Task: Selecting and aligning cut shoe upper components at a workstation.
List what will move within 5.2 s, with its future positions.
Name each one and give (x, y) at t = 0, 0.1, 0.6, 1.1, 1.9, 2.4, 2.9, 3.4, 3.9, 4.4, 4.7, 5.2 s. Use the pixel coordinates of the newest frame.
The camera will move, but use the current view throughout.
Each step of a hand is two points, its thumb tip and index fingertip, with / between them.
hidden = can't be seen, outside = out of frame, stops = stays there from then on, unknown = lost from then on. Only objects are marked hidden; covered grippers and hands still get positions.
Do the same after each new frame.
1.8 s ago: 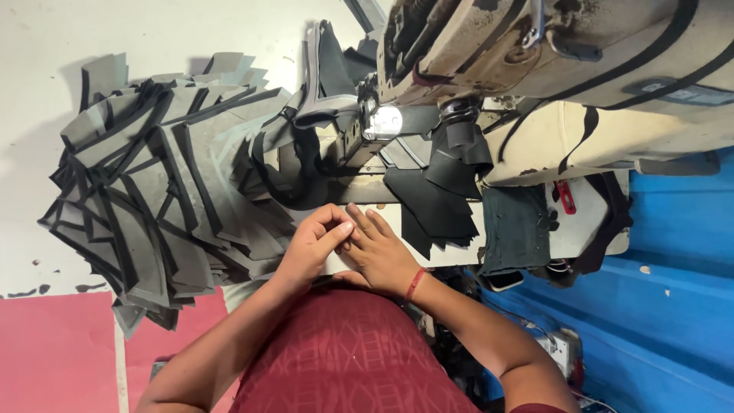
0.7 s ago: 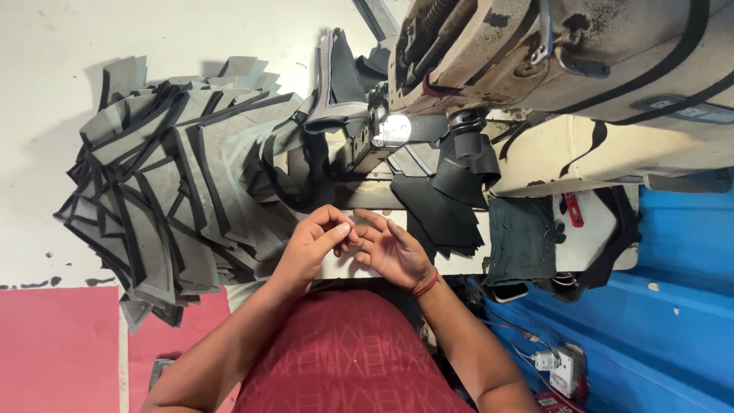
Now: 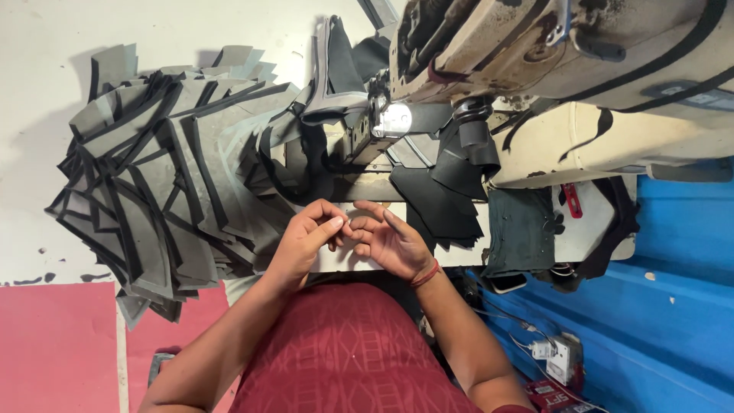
black leather shoe piece: (436, 206) (436, 206) (434, 204) (407, 186) (337, 306) (279, 218) (280, 243) (272, 232) (293, 243) (338, 250) (331, 238) (338, 173)
grey V-shaped piece with black edge: (216, 151) (216, 151) (216, 151) (216, 151) (215, 155) (280, 183) (280, 216) (288, 198) (313, 225) (360, 222) (355, 209) (361, 166)
left hand: (338, 220)/(344, 222) (338, 220)/(344, 222) (329, 223)/(335, 225) (328, 230)/(332, 229) (320, 314)/(333, 298) (243, 204)/(260, 193) (254, 204)/(283, 189) (277, 219)/(291, 199) (287, 162)/(304, 155) (360, 156)/(358, 132) (354, 135)/(351, 116) (347, 182)/(356, 157)
right hand: (387, 210)/(356, 205) (387, 210)/(356, 205) (396, 184)/(403, 170) (406, 185)/(407, 180) (242, 211)/(225, 158) (341, 201)/(323, 188) (320, 253)/(307, 228) (314, 248)/(316, 218) (349, 257)/(350, 262) (380, 264)/(378, 273) (375, 251)/(373, 262) (399, 193)/(398, 205)

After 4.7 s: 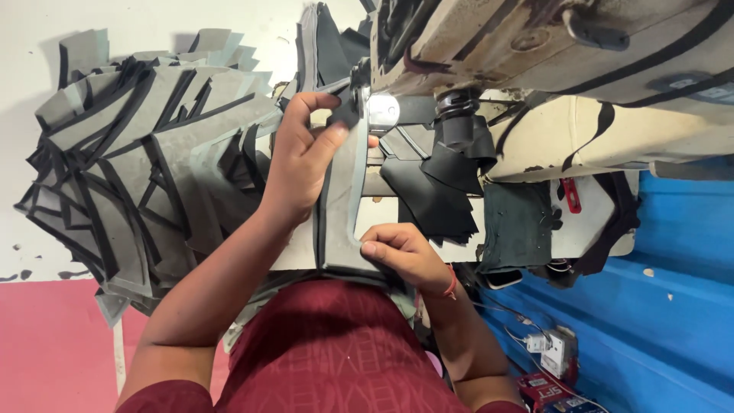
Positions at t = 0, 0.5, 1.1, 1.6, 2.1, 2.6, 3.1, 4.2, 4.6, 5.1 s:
black leather shoe piece: (320, 235) (326, 168) (331, 147) hidden hidden hidden hidden hidden hidden hidden
grey V-shaped piece with black edge: (343, 206) (348, 162) (349, 141) (333, 113) (325, 85) (321, 74) (326, 68) (333, 72) stops
black leather shoe piece: (429, 198) (429, 198) (429, 198) (429, 198) (429, 198) (429, 198) (407, 158) (282, 239) (260, 199) (260, 215)
grey V-shaped piece with black edge: (178, 161) (178, 161) (178, 161) (178, 161) (178, 161) (178, 161) (178, 161) (300, 113) (285, 203) (277, 184)
left hand: (340, 130)/(338, 109) (334, 179)/(343, 152) (334, 160)/(324, 163) (318, 132)/(317, 136) (309, 171)/(298, 125) (333, 117)/(339, 108) (338, 113)/(334, 94) (276, 235)/(292, 227) (250, 195)/(281, 187) (273, 214)/(284, 191)
right hand: (365, 249)/(363, 259) (388, 190)/(388, 202) (364, 149)/(359, 160) (361, 144)/(359, 163) (354, 201)/(345, 205) (343, 238)/(342, 237) (395, 167)/(400, 164) (324, 198)/(311, 184) (317, 249)/(305, 226) (311, 246)/(306, 213)

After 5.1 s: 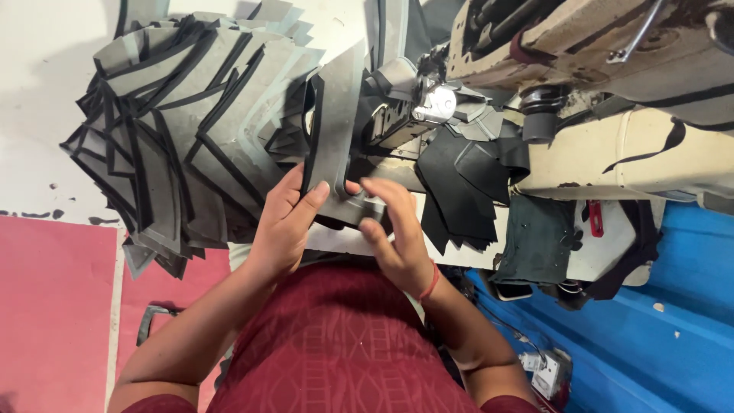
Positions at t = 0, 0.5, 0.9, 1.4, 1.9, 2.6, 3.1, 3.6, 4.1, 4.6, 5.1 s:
black leather shoe piece: (312, 184) (332, 209) (383, 211) (381, 203) (404, 127) (404, 101) hidden hidden hidden hidden hidden
grey V-shaped piece with black edge: (333, 155) (352, 188) (404, 192) (403, 179) (419, 128) (411, 102) (409, 69) (401, 61) stops
black leather shoe piece: (459, 201) (459, 201) (459, 201) (459, 201) (459, 201) (459, 201) (459, 201) (458, 184) (387, 237) (370, 298) (295, 181)
grey V-shaped piece with black edge: (216, 138) (216, 138) (216, 138) (216, 138) (216, 138) (216, 138) (216, 138) (216, 138) (216, 138) (248, 152) (354, 109)
left hand: (325, 185)/(336, 164) (342, 131)/(354, 131) (420, 141)/(419, 116) (411, 120)/(407, 92) (407, 148)/(408, 130) (382, 143)/(383, 140) (393, 72)/(394, 72) (382, 198)/(388, 182) (383, 250)/(389, 234) (357, 311)/(376, 306) (270, 159)/(277, 146)
right hand: (357, 222)/(359, 188) (378, 234)/(377, 238) (406, 239)/(402, 247) (415, 221)/(412, 233) (458, 154)/(454, 166) (433, 128)/(422, 142) (426, 130)/(407, 142) (427, 166)/(441, 160) (387, 206)/(394, 207) (290, 198)/(280, 157) (361, 155)/(364, 138)

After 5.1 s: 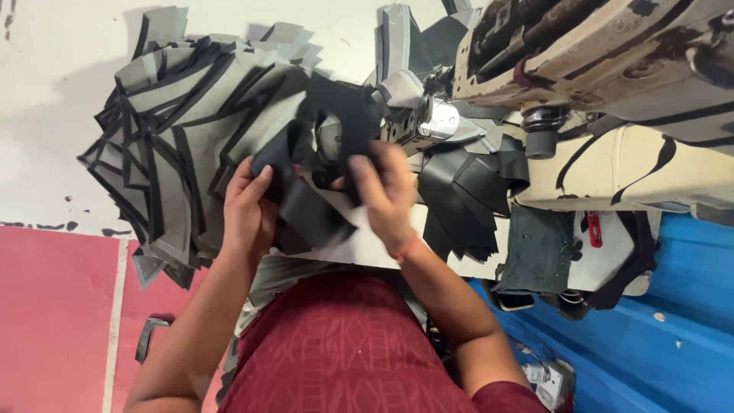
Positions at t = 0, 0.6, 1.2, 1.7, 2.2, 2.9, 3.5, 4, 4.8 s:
black leather shoe piece: (292, 189) (276, 151) (314, 173) (316, 181) (346, 215) (378, 217) (401, 134) (413, 109) hidden
grey V-shaped piece with black edge: (350, 120) (447, 173) (341, 195) (337, 170) (364, 196) (393, 196) (415, 142) (414, 125) (414, 72)
black leather shoe piece: (459, 212) (459, 212) (459, 212) (459, 212) (459, 212) (459, 212) hidden hidden (459, 197)
left hand: (268, 167)/(275, 155) (264, 140)/(276, 121) (302, 179)/(325, 166) (319, 193)/(325, 165) (362, 144)/(376, 142) (409, 131)/(405, 105) (406, 169)/(403, 148) (395, 150)/(391, 147) (400, 78)/(400, 84)
right hand: (356, 164)/(359, 148) (481, 247)/(472, 231) (357, 236)/(352, 206) (356, 214)/(355, 192) (382, 242)/(377, 249) (401, 242)/(395, 248) (450, 174)/(443, 181) (429, 143)/(419, 146) (430, 169)/(438, 163)

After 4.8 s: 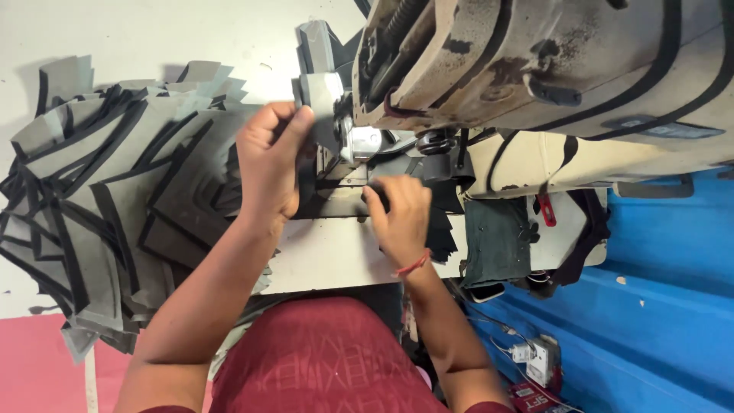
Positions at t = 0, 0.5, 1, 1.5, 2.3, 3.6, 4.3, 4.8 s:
black leather shoe piece: (407, 206) (341, 212) (337, 321) (222, 216) (256, 212) (321, 249) (309, 249) (313, 161)
grey V-shaped piece with black edge: (166, 206) (166, 206) (190, 210) (287, 166) (267, 224) (339, 227) (331, 220) (343, 166)
left hand: (306, 113)/(309, 119) (315, 229)/(329, 227) (305, 338)/(314, 327) (185, 213)/(198, 199) (236, 220)/(263, 209) (334, 186)/(330, 161) (325, 168)/(315, 132) (334, 200)/(336, 185)
right hand: (364, 191)/(371, 183) (340, 234)/(340, 229) (223, 259)/(212, 224) (313, 214)/(306, 204) (292, 276)/(273, 254) (355, 261)/(354, 270) (351, 258)/(350, 270) (379, 194)/(378, 203)

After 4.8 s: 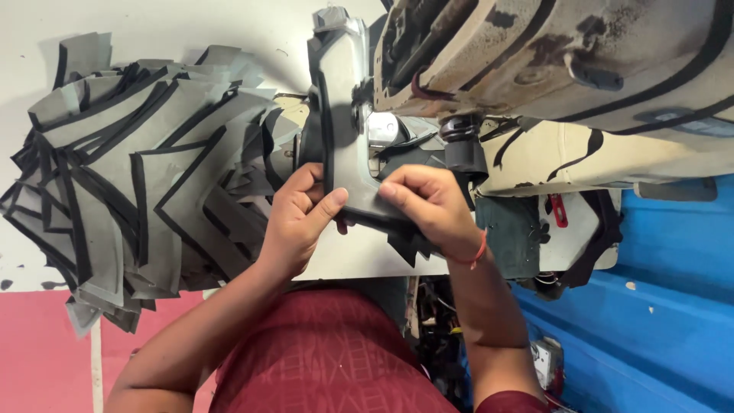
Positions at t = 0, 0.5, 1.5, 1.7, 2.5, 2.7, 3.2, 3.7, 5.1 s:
grey V-shaped piece with black edge: (350, 161) (344, 155) (332, 77) (327, 90) stops
black leather shoe piece: (419, 217) (419, 217) (419, 217) (419, 217) (304, 232) (292, 227) (307, 212) (324, 203) (345, 354)
grey V-shaped piece with black edge: (174, 209) (174, 209) (174, 209) (174, 209) (174, 209) (174, 209) (174, 209) (174, 209) (193, 213)
left hand: (340, 193)/(343, 179) (330, 172)/(322, 179) (326, 124)/(331, 124) (332, 226)/(338, 208) (313, 266)/(311, 257) (270, 234)/(287, 233) (278, 218)/(307, 216) (302, 204)/(323, 199) (317, 390)/(316, 370)
right hand: (386, 190)/(384, 199) (358, 165)/(353, 168) (319, 221)/(317, 220) (360, 228)/(366, 216) (313, 240)/(313, 197) (296, 260)/(305, 229) (312, 241)/(319, 233) (336, 222)/(338, 219) (226, 269)/(213, 233)

